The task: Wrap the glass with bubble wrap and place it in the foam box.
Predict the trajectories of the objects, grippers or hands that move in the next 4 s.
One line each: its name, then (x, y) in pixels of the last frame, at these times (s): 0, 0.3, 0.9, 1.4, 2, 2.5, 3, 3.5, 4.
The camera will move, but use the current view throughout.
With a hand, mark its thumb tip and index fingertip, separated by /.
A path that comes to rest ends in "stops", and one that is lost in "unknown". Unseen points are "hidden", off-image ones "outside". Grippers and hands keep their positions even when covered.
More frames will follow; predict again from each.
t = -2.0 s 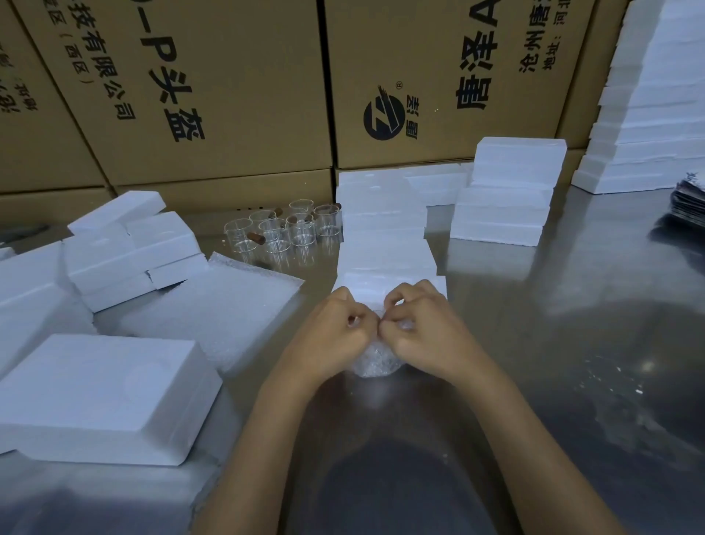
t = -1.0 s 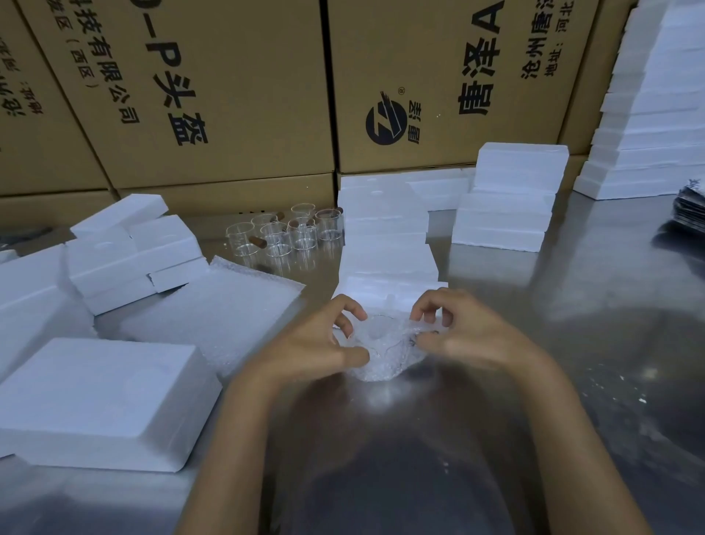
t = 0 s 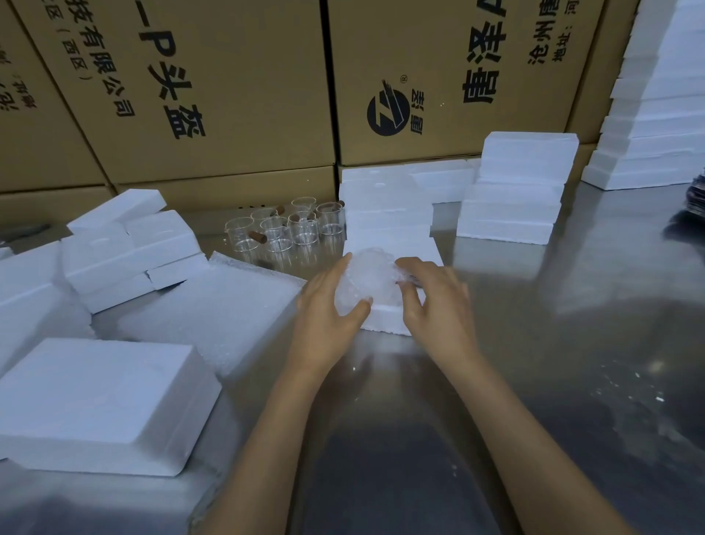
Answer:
bubble-wrapped glass cup: (371, 281) (371, 290) (373, 297) (377, 293) (377, 293) hidden hidden hidden hidden
white foam box base: (388, 315) (388, 315) (388, 315) (388, 315) (388, 315) (388, 315) (388, 315) (388, 315) (399, 335)
white foam box lid: (397, 249) (397, 249) (397, 249) (397, 249) (399, 224) (394, 271) (394, 280) (395, 284) (395, 286)
left hand: (366, 298)/(348, 255) (375, 302)/(356, 263) (364, 292)/(356, 273) (320, 253)/(328, 263) (318, 233)/(325, 219) (334, 269)/(330, 252) (335, 274)/(337, 262) (337, 277)/(340, 267) (337, 281)/(340, 271)
right hand: (408, 285)/(395, 264) (405, 289)/(392, 271) (407, 298)/(394, 279) (460, 251)/(444, 257) (482, 230)/(465, 225) (462, 264)/(470, 257) (458, 276)/(461, 263) (456, 276)/(453, 265) (457, 281)/(451, 271)

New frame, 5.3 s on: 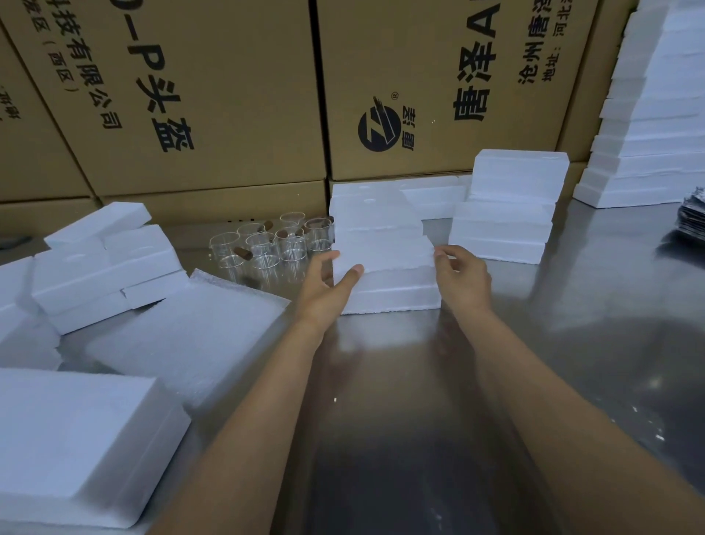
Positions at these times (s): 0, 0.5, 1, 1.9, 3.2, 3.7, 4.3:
white foam box base: (389, 299) (386, 271) (400, 267) stops
white foam box lid: (384, 263) (381, 243) stops
white foam box base: (498, 250) (498, 250) (498, 250) (501, 247) (516, 333) (409, 352) (392, 360)
white foam box lid: (501, 221) (501, 221) (501, 221) (507, 218) (518, 290) (403, 299) (384, 279)
left hand: (360, 264)/(343, 254) (359, 245)/(346, 236) (359, 247)/(346, 237) (472, 247)/(439, 228) (464, 324)/(452, 310) (346, 309)/(343, 304) (326, 294)/(340, 291)
right hand: (443, 253)/(433, 248) (434, 234)/(427, 232) (459, 247)/(448, 256) (523, 246)/(557, 234) (558, 327)/(572, 309) (457, 331)/(462, 299) (447, 298)/(436, 266)

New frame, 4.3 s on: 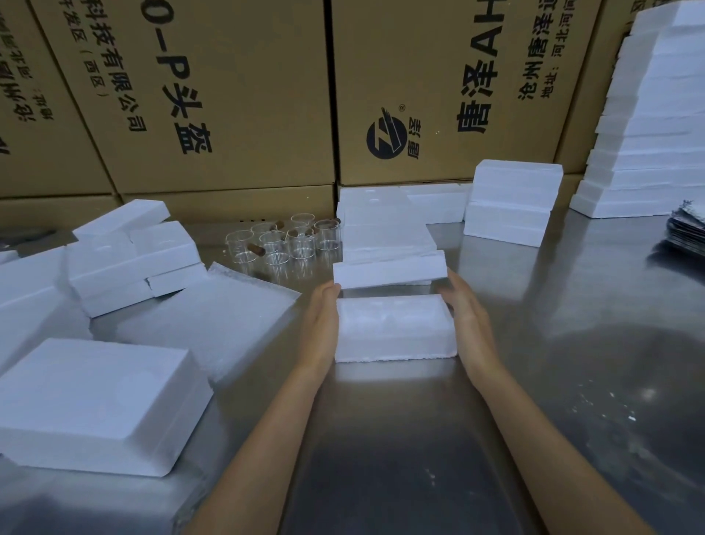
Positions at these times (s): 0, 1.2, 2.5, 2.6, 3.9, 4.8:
white foam box lid: (390, 270) (354, 291) stops
glass cup with wooden handle: (274, 247) (274, 242) (270, 219) (302, 231) (388, 279) (411, 284)
left hand: (336, 285)/(349, 284) (293, 257)/(272, 238) (276, 227)/(272, 223) (303, 231)/(304, 228) (377, 304)/(368, 249) (412, 316)/(383, 267)
right hand: (445, 291)/(437, 263) (477, 278)/(452, 291) (469, 285)/(451, 285) (465, 281)/(449, 280) (398, 289)/(386, 283) (418, 284)/(374, 294)

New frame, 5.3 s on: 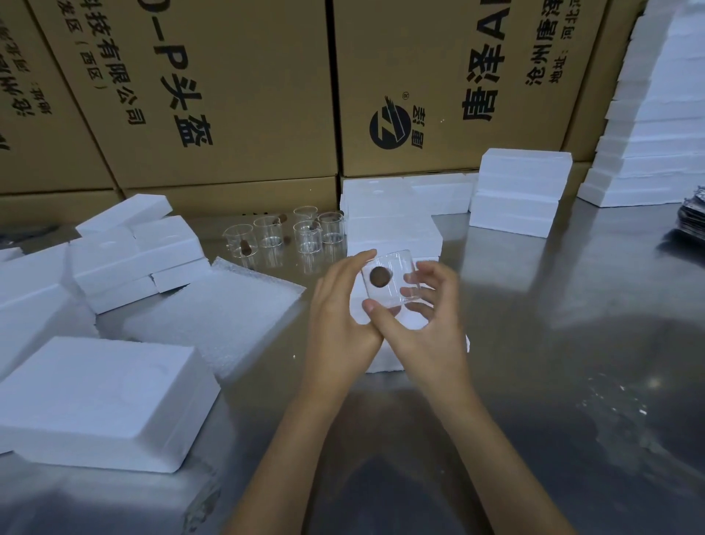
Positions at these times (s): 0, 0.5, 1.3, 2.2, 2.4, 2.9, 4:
glass cup with wooden handle: (390, 279) (396, 282) (388, 290) (403, 284) (407, 287) (402, 272) (371, 267)
bubble wrap sheet: (216, 313) (216, 313) (216, 313) (216, 313) (216, 313) (216, 313) (306, 303)
left hand: (393, 305)/(377, 252) (397, 309)/(379, 257) (387, 313)/(370, 259) (409, 322)/(385, 270) (406, 321)/(389, 273) (342, 312)/(348, 258) (307, 285)/(316, 289)
right hand: (368, 304)/(412, 264) (420, 273)/(411, 272) (427, 281)/(421, 281) (441, 276)/(429, 309) (443, 276)/(433, 312) (424, 293)/(411, 307) (392, 290)/(380, 300)

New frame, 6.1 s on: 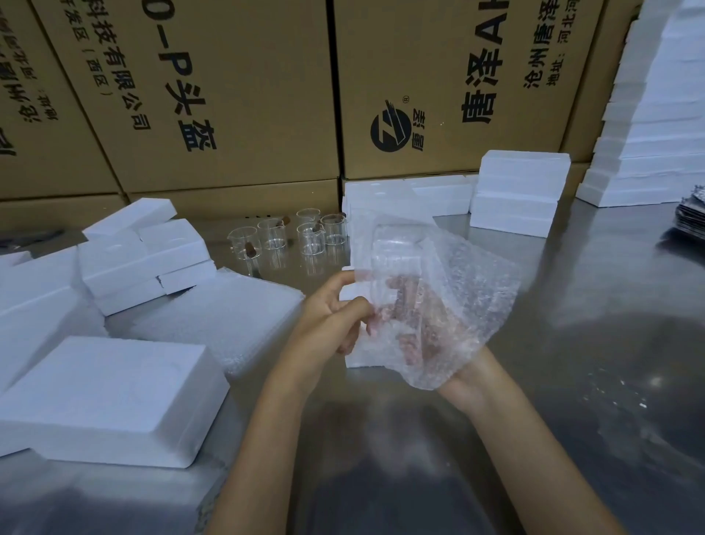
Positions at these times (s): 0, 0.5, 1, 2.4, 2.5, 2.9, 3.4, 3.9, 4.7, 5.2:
glass cup with wooden handle: hidden (379, 265) (367, 283) (404, 344) (404, 349) (396, 363) (398, 373) (390, 378) (398, 351) (384, 307)
bubble wrap sheet: (435, 298) (411, 309) (392, 309) (411, 326) (409, 335) (400, 347) (398, 376) (390, 382) (403, 352) (388, 306)
left hand: (368, 302)/(376, 277) (395, 288)/(381, 269) (390, 286)/(363, 262) (415, 370)/(395, 322) (421, 369)/(400, 328) (388, 353)/(388, 347) (389, 355)/(382, 351) (388, 342)/(394, 346) (409, 371)/(390, 319) (393, 317)/(359, 267)

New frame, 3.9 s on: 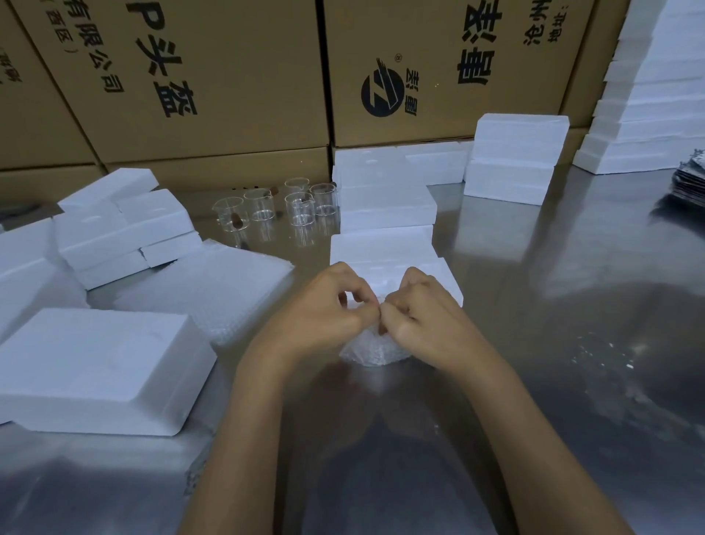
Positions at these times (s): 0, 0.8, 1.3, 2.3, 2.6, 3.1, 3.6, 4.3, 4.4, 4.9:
white foam box base: (424, 279) (424, 279) (424, 279) (424, 279) (424, 279) (424, 279) (424, 279) (395, 319) (396, 313) (393, 305)
white foam box lid: (382, 247) (382, 247) (382, 247) (382, 247) (385, 241) (399, 242) (391, 266) (394, 271) (394, 265) (396, 259)
glass cup with wooden handle: (377, 342) (386, 314) (372, 272) (370, 281) (370, 281) (370, 281) hidden hidden hidden hidden
bubble wrap sheet: (377, 345) (390, 315) (375, 269) (375, 280) (375, 280) (375, 280) hidden hidden hidden hidden
left hand: (377, 309)/(383, 313) (399, 337)/(379, 286) (383, 284)/(348, 234) (324, 246)/(334, 246) (314, 243)/(338, 248) (324, 236)/(331, 226) (334, 261)/(326, 240) (334, 266)/(333, 250) (335, 263)/(331, 250) (372, 297)/(340, 252)
right hand: (384, 306)/(396, 334) (408, 285)/(406, 297) (415, 269)/(410, 252) (457, 245)/(438, 247) (468, 240)/(446, 244) (475, 240)/(472, 232) (448, 258)/(451, 245) (450, 258)/(450, 254) (451, 258)/(451, 250) (407, 296)/(439, 252)

